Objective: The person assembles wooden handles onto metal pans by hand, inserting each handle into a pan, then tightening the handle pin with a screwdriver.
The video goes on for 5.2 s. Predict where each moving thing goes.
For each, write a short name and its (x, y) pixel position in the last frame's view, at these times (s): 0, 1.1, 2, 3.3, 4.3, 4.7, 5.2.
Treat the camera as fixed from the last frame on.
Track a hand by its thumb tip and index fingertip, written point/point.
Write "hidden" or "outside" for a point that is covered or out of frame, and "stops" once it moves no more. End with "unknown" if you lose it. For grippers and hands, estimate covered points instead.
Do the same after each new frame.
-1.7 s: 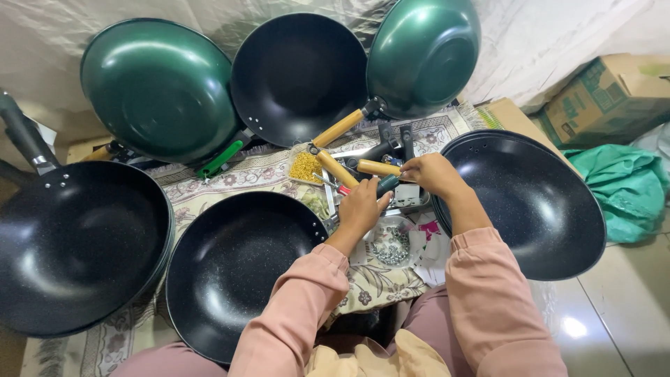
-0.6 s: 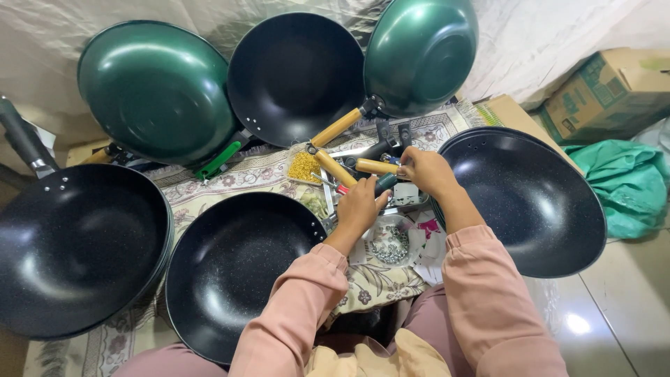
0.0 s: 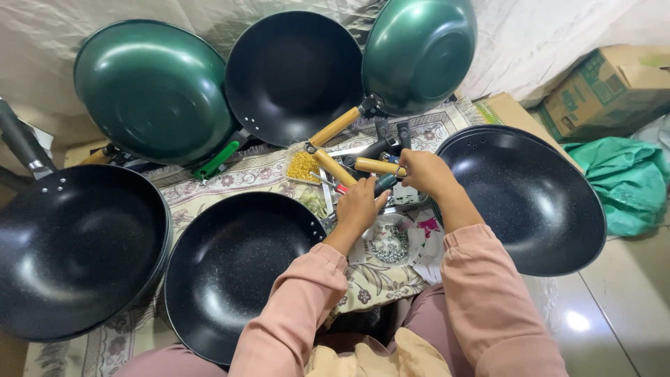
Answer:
right hand: (406, 186)/(404, 167) (404, 165)/(401, 157) (405, 170)/(404, 169) (402, 169)/(401, 167) (399, 170)/(396, 163) (403, 175)/(400, 169) (398, 169)/(397, 163)

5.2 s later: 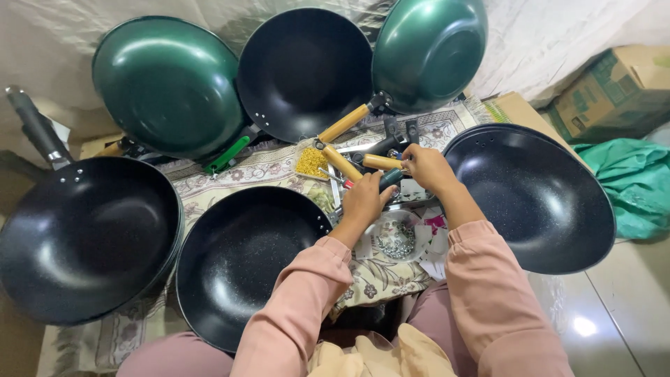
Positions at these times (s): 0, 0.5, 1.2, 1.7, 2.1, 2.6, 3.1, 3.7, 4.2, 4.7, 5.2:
left hand: (393, 189)/(379, 177) (370, 204)/(361, 189) (355, 214)/(346, 202) (357, 213)/(346, 202) (357, 214)/(346, 203) (385, 200)/(370, 178) (395, 188)/(382, 177) stops

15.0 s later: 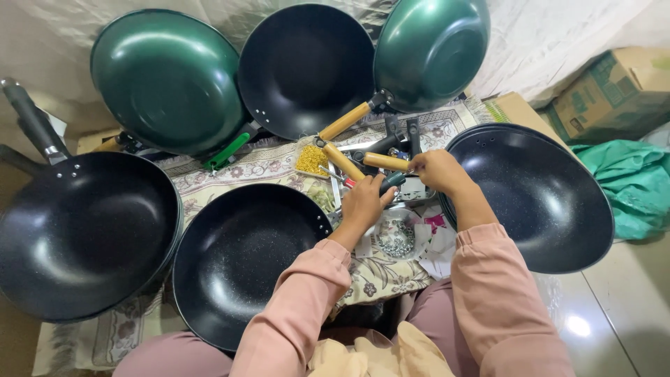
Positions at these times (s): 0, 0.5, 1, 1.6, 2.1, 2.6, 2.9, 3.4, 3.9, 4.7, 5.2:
right hand: (420, 169)/(413, 170) (413, 165)/(412, 162) (417, 169)/(412, 166) (416, 170)/(411, 164) (418, 178)/(406, 168) (414, 163)/(410, 158) (419, 169)/(410, 164) (411, 165)/(408, 158) (419, 171)/(410, 165) (422, 168)/(411, 158) (421, 168)/(412, 164)

